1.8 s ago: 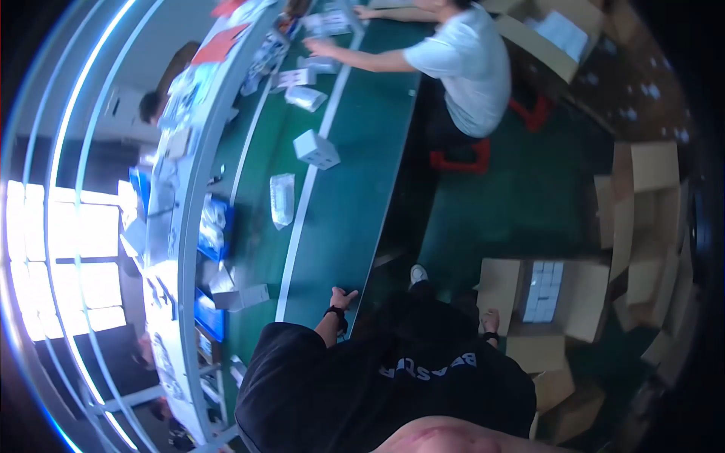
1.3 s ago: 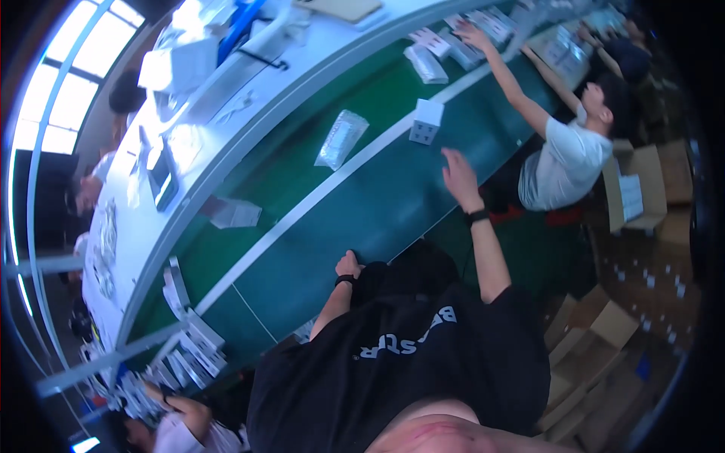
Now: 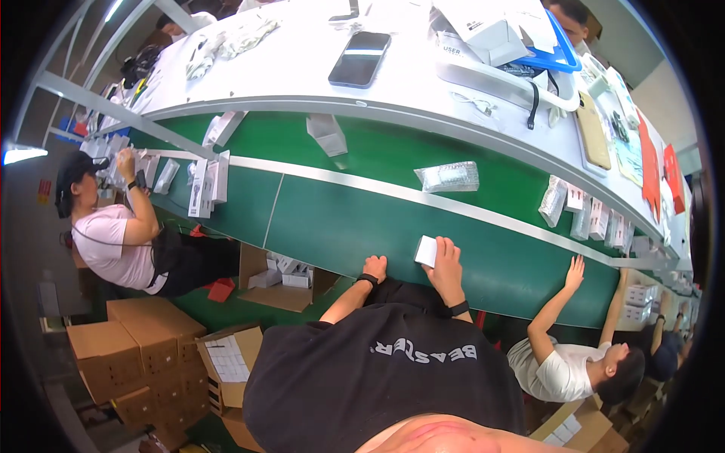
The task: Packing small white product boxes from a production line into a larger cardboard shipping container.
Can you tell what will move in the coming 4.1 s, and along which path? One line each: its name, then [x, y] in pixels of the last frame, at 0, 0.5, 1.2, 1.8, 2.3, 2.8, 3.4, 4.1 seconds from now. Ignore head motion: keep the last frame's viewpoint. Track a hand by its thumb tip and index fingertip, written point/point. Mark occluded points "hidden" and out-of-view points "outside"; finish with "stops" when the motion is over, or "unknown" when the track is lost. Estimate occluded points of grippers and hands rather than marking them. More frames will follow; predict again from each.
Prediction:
left hand: [382, 270]/[382, 263] [387, 277]/[382, 265] [376, 267]/[374, 257] [383, 261]/[389, 255] [400, 264]/[397, 254] [382, 214]/[379, 213] [341, 71]/[335, 57] [303, 77]/[308, 72]
right hand: [430, 266]/[442, 238] [428, 268]/[441, 239] [420, 264]/[440, 227] [565, 365]/[588, 362] outside outside [491, 243]/[493, 243] [460, 288]/[474, 286]

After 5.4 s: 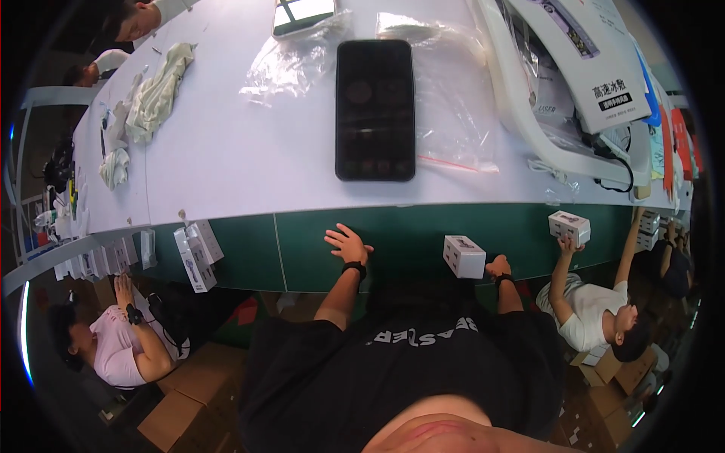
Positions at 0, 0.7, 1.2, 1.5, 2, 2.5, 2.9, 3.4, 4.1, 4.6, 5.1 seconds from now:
small white product box: [464, 257] [464, 257] [464, 257] [464, 257] [457, 254] [430, 227] [423, 234] stops
small white product box: [569, 228] [569, 228] [569, 228] [569, 228] [562, 223] [474, 235] [444, 250] [445, 252] [454, 245] [468, 252] [468, 252]
small white product box: hidden hidden [247, 252] [247, 252] [247, 252] [247, 252] [247, 252] [244, 243] [408, 258] [406, 256] [419, 252]
small white product box: hidden hidden [604, 268] [604, 268] [604, 268] [604, 268] [604, 268] [604, 268] [604, 268] [604, 268] [568, 246]
left hand: [369, 249]/[337, 224] [369, 246]/[336, 221] [361, 242]/[327, 217] [352, 240]/[322, 215] [445, 265]/[454, 231] [426, 241]/[432, 209] [379, 240]/[353, 215] [267, 243]/[246, 255] [384, 255]/[406, 243] [392, 261]/[395, 228] [412, 253]/[414, 215]
right hand: [491, 266]/[498, 262] [491, 263]/[496, 262] [477, 263]/[484, 262] [534, 242]/[539, 242] [559, 229]/[570, 207] [470, 244]/[476, 210] [454, 253]/[453, 216] [455, 258]/[462, 221] [449, 251]/[454, 217] [570, 237]/[583, 216] [558, 241]/[574, 218]

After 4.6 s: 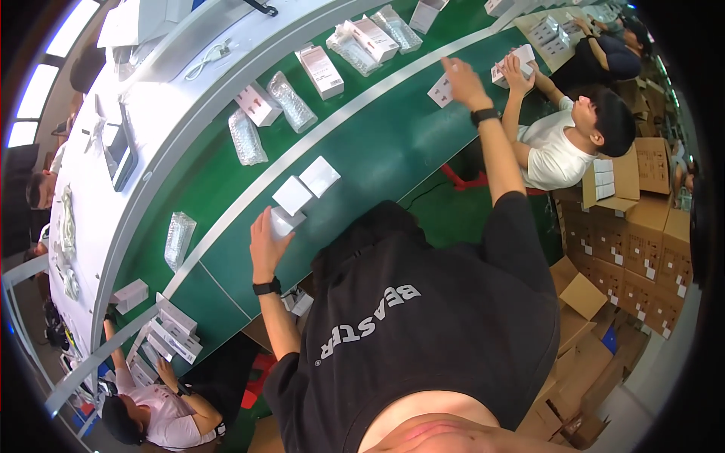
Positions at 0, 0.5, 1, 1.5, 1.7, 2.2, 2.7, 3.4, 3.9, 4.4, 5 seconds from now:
small white product box: [292, 196] [292, 196] [302, 191] [287, 203] [264, 213] [255, 217] stops
small white product box: [319, 177] [319, 177] [321, 174] [308, 185] [283, 195] [278, 199] stops
small white product box: [283, 221] [285, 209] [281, 208] [262, 218] [243, 228] [238, 236] stops
small white product box: [446, 88] [443, 94] [345, 157] [338, 169] [314, 180] hidden hidden hidden hidden [306, 183] [306, 183]
small white product box: [512, 66] [512, 66] [512, 66] [512, 66] [512, 66] [512, 66] [512, 66] [512, 66] [512, 66] [512, 66] [350, 138]
left hand: [292, 236]/[270, 207] [304, 217]/[271, 185] [307, 212]/[281, 186] [304, 219]/[279, 192] [286, 230]/[261, 205] [304, 224]/[285, 199] [313, 240]/[306, 227] [297, 232]/[295, 217] [304, 221]/[296, 203] [277, 217]/[263, 193] [253, 247]/[226, 219]
right hand: [448, 88]/[439, 60] [448, 103]/[442, 73] [356, 179]/[332, 145] [340, 193]/[319, 165] [320, 204]/[298, 177] [329, 208]/[305, 185] [342, 215]/[331, 201] [330, 221]/[324, 209] [304, 211]/[292, 187] [424, 86]/[405, 63] [355, 127]/[361, 105]

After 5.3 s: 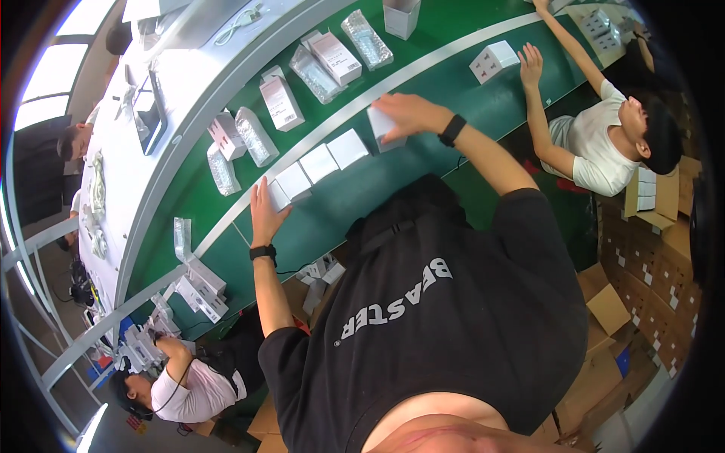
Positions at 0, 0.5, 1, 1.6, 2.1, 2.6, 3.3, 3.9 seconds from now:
small white product box: [293, 181] [303, 178] [322, 175] [485, 296] [493, 317] [483, 289] [476, 282] hidden
small white product box: [319, 164] [329, 161] [350, 168] [479, 316] [484, 328] [473, 296] [469, 290] hidden
small white product box: [276, 196] [287, 190] [301, 178] [486, 272] [498, 303] [488, 280] [483, 271] hidden
small white product box: [348, 148] [357, 148] [377, 161] [464, 323] [468, 331] [458, 295] [457, 293] hidden
small white product box: [386, 126] [379, 138] [402, 173] [481, 361] [478, 355] [464, 317] [466, 312] hidden
left hand: [290, 208]/[265, 177] [305, 201]/[284, 169] [307, 188]/[298, 155] [459, 259]/[490, 267] [489, 296]/[498, 303] [478, 267]/[485, 273] [474, 266]/[480, 275] [398, 238]/[398, 235]
right hand: [386, 139]/[375, 108] [383, 159]/[359, 126] [394, 175]/[388, 144] [446, 325]/[470, 325] [454, 328]/[464, 333] [449, 296]/[458, 302] [443, 290]/[452, 298] [410, 302]/[409, 303]

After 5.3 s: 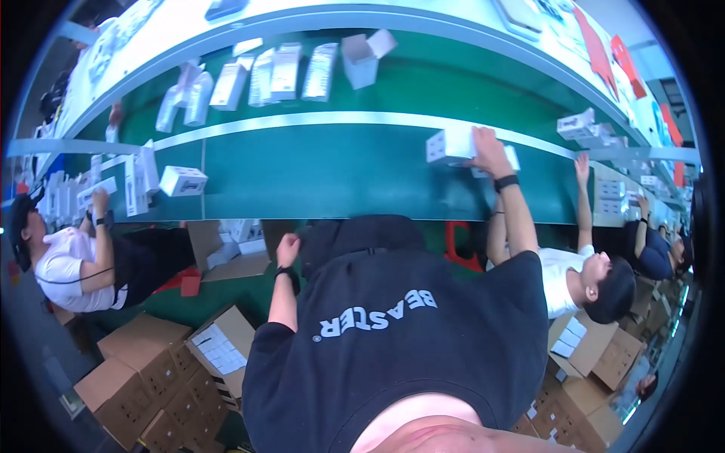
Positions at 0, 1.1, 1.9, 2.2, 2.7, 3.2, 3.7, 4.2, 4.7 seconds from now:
small white product box: [451, 146] [365, 149] [367, 145] [366, 150] stops
small white product box: [498, 161] [397, 153] [390, 151] [389, 152] [401, 152] stops
small white product box: [182, 181] [207, 171] [309, 137] [338, 164] [345, 159] [350, 148] stops
small white product box: hidden [502, 167] [502, 167] [502, 167] [499, 170] [422, 152] stops
left hand: [298, 240]/[297, 237] [206, 185]/[182, 163] [324, 153]/[298, 126] [345, 177]/[333, 137] [350, 173]/[350, 129] [357, 168]/[360, 129] stops
right hand: [469, 164]/[473, 128] [389, 169]/[393, 134] [377, 167]/[384, 132] [375, 171]/[383, 133] [500, 179]/[511, 150] [422, 172]/[431, 139] stops

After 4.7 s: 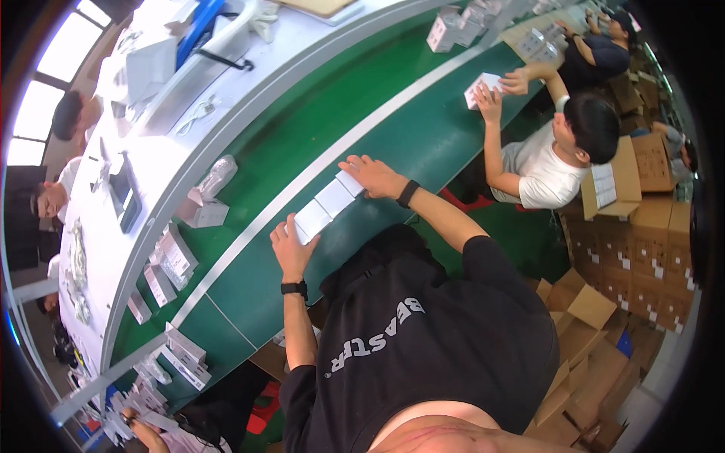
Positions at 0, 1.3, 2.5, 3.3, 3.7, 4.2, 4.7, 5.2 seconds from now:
small white product box: [314, 217] [314, 217] [311, 216] [331, 228] [415, 303] [455, 340] [456, 325] [448, 318]
small white product box: [334, 198] [334, 198] [333, 196] [355, 224] [417, 321] [444, 353] [444, 334] [437, 326]
small white product box: [299, 231] [299, 231] [296, 231] [309, 232] [414, 288] [462, 330] [465, 320] [456, 312]
small white product box: [351, 181] [351, 181] [354, 176] [378, 220] [422, 338] [435, 366] [434, 344] [428, 337]
small white product box: [484, 91] [484, 91] [374, 161] [389, 212] [413, 336] [419, 367] [409, 340] [404, 333]
left hand: [317, 236]/[293, 214] [316, 236]/[292, 213] [317, 237]/[289, 208] [314, 245]/[311, 214] [399, 297]/[429, 289] [455, 332]/[470, 341] [458, 318]/[465, 326] [448, 309]/[454, 313]
right hand: [370, 193]/[342, 164] [371, 198]/[342, 163] [386, 178]/[362, 154] [397, 235]/[398, 211] [417, 350]/[439, 345] [426, 369]/[440, 373] [425, 347]/[435, 352] [423, 345]/[433, 346]

